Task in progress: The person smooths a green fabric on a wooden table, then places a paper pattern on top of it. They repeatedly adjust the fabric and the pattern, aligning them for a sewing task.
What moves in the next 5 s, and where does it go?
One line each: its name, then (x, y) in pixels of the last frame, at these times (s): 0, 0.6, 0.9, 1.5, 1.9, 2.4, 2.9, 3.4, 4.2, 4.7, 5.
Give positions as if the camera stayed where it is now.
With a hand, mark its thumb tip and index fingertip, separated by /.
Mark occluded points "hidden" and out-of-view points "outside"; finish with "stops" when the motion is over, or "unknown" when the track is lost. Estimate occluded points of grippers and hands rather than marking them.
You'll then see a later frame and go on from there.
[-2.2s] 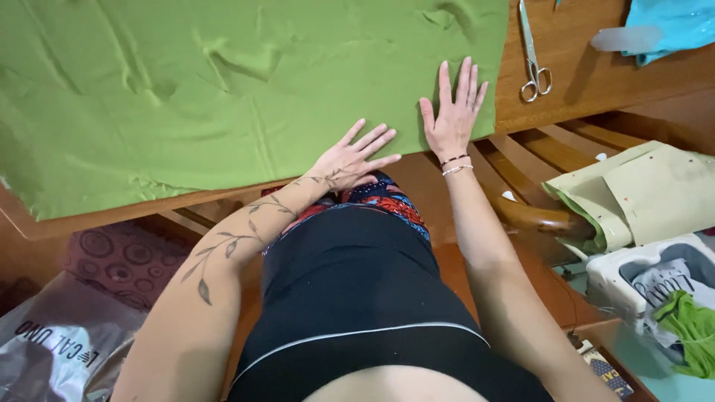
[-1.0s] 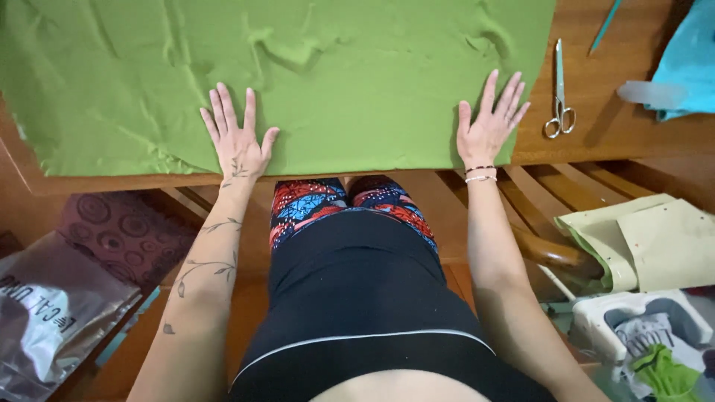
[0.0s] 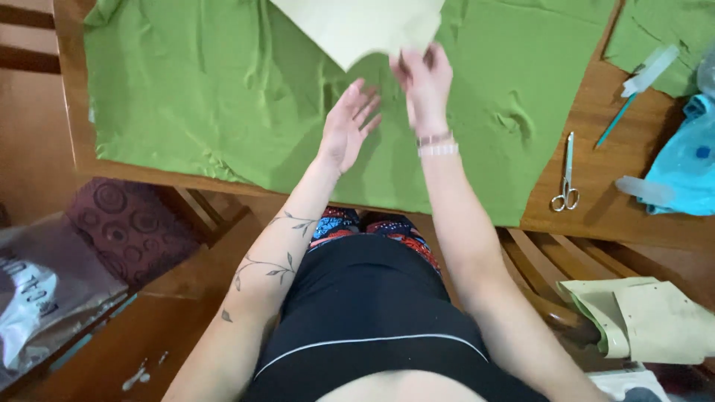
beige paper pattern with curved cutouts: (360, 22) (460, 120) (420, 138) (419, 185) (444, 195) (441, 177) stops
left hand: (360, 93)/(364, 80) (404, 151)/(397, 141) (354, 168)/(353, 156) (329, 180)/(342, 176) (331, 206)/(338, 201) (345, 157)/(334, 152) stops
right hand: (404, 50)/(413, 40) (521, 139)/(474, 107) (531, 132)/(511, 115) (544, 207)/(545, 187) (538, 179)/(538, 184) (524, 179)/(534, 170) stops

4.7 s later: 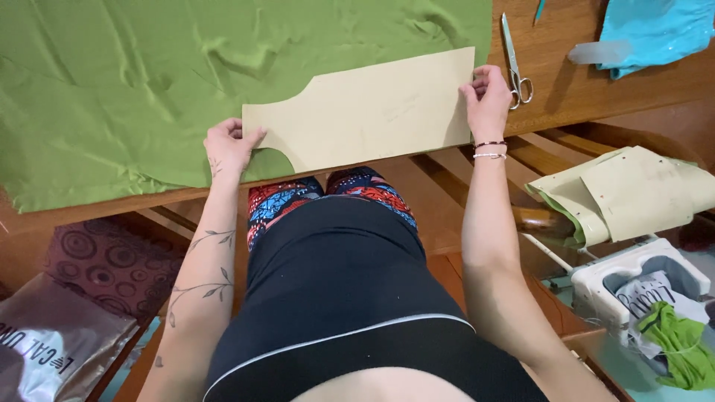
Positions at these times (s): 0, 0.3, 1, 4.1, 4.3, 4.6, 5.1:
large green fabric: (240, 76) (240, 76) (240, 76) hidden (239, 57) (239, 57) (235, 61)

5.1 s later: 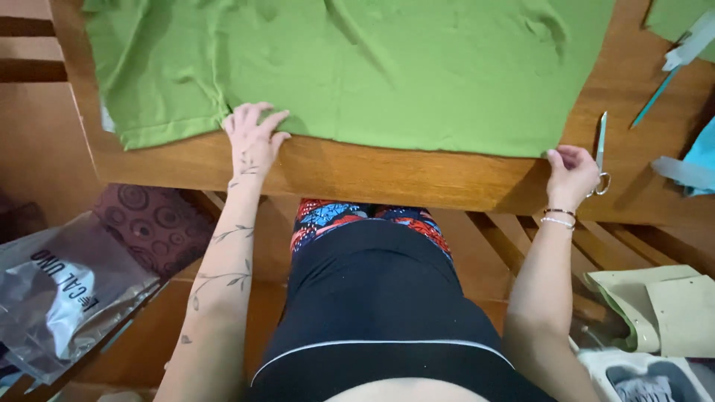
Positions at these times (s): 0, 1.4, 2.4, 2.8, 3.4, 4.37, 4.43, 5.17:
beige paper pattern with curved cutouts: hidden hidden (567, 4) (567, 4) (567, 4) outside outside (547, 44)
left hand: (286, 133)/(285, 113) (273, 149)/(275, 155) (313, 127)/(292, 93) (324, 133)/(302, 98) (420, 200)/(442, 168) (322, 106)/(293, 74) (320, 106)/(288, 75) (337, 59)/(384, 53)
right hand: (550, 150)/(560, 144) (562, 170)/(572, 164) (500, 133)/(536, 105) (503, 142)/(543, 113) (532, 109)/(568, 81) outside outside (586, 104)/(614, 94)

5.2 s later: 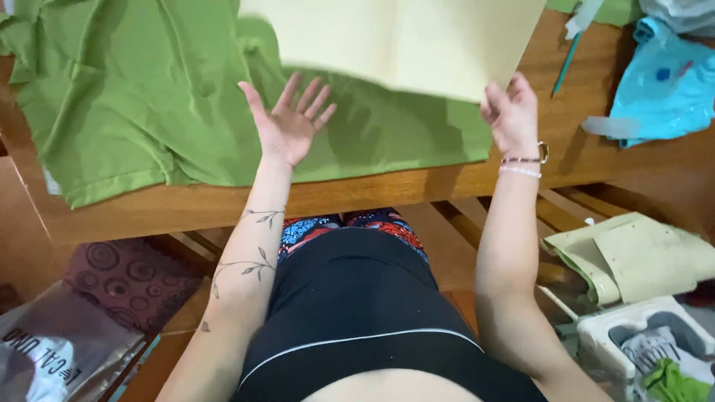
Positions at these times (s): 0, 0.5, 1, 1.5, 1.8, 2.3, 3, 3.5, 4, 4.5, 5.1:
beige paper pattern with curved cutouts: (397, 39) (407, 127) (406, 134) (405, 138) (398, 135) (395, 133) (394, 131) (391, 131) (390, 132) (390, 130) (393, 128)
left hand: (245, 86)/(299, 74) (270, 123)/(280, 122) (331, 147)/(308, 127) (329, 132)/(320, 126) (304, 128)/(291, 119) (276, 132)/(262, 118) (278, 123)/(269, 116) (275, 123)/(264, 116) (276, 130)/(270, 123) (278, 127)/(263, 120) (292, 130)/(289, 125)
right hand: (491, 85)/(517, 72) (466, 144)/(472, 134) (473, 142)/(478, 139) (476, 146)/(482, 142) (476, 145)/(481, 141) (476, 144)/(483, 139) (478, 145)/(483, 140) (476, 144)/(483, 139) (478, 144)/(483, 141) (480, 143)/(483, 142) (465, 140)/(472, 144)

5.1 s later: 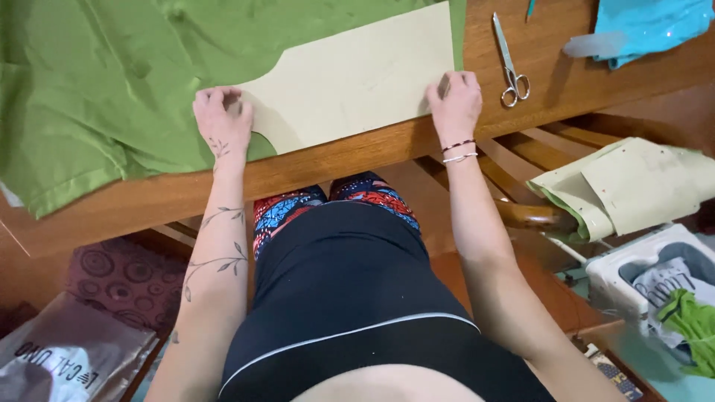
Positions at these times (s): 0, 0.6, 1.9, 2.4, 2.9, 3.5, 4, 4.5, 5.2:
left hand: (243, 100)/(238, 95) (286, 117)/(257, 94) (366, 118)/(375, 86) (364, 115)/(364, 92) (351, 114)/(360, 85) (260, 124)/(241, 92) (253, 105)/(210, 91) (234, 108)/(225, 102) (229, 108)/(214, 89)
right hand: (434, 84)/(442, 88) (364, 115)/(432, 70) (367, 118)/(426, 68) (357, 56)/(383, 19) (389, 60)/(418, 25) (390, 60)/(419, 25) (391, 59)/(419, 24) (391, 60)/(420, 27) (371, 77)/(420, 25)

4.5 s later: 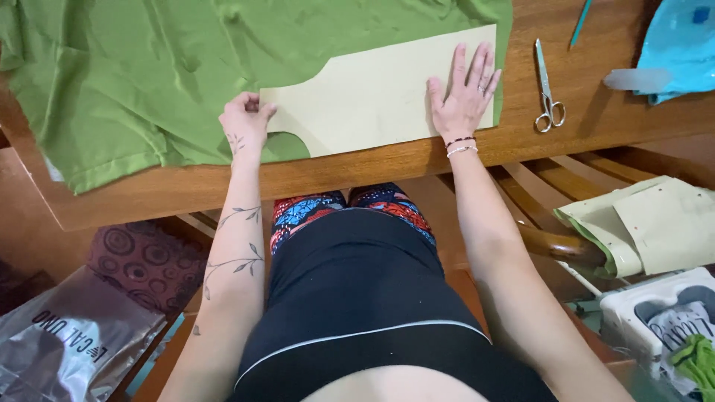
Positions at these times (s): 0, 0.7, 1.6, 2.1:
left hand: (274, 106)/(266, 100) (270, 107)/(259, 87) (429, 103)/(445, 80) (436, 109)/(449, 74)
right hand: (432, 73)/(464, 43) (411, 89)/(465, 42) (441, 79)/(468, 44) (447, 79)/(476, 40)

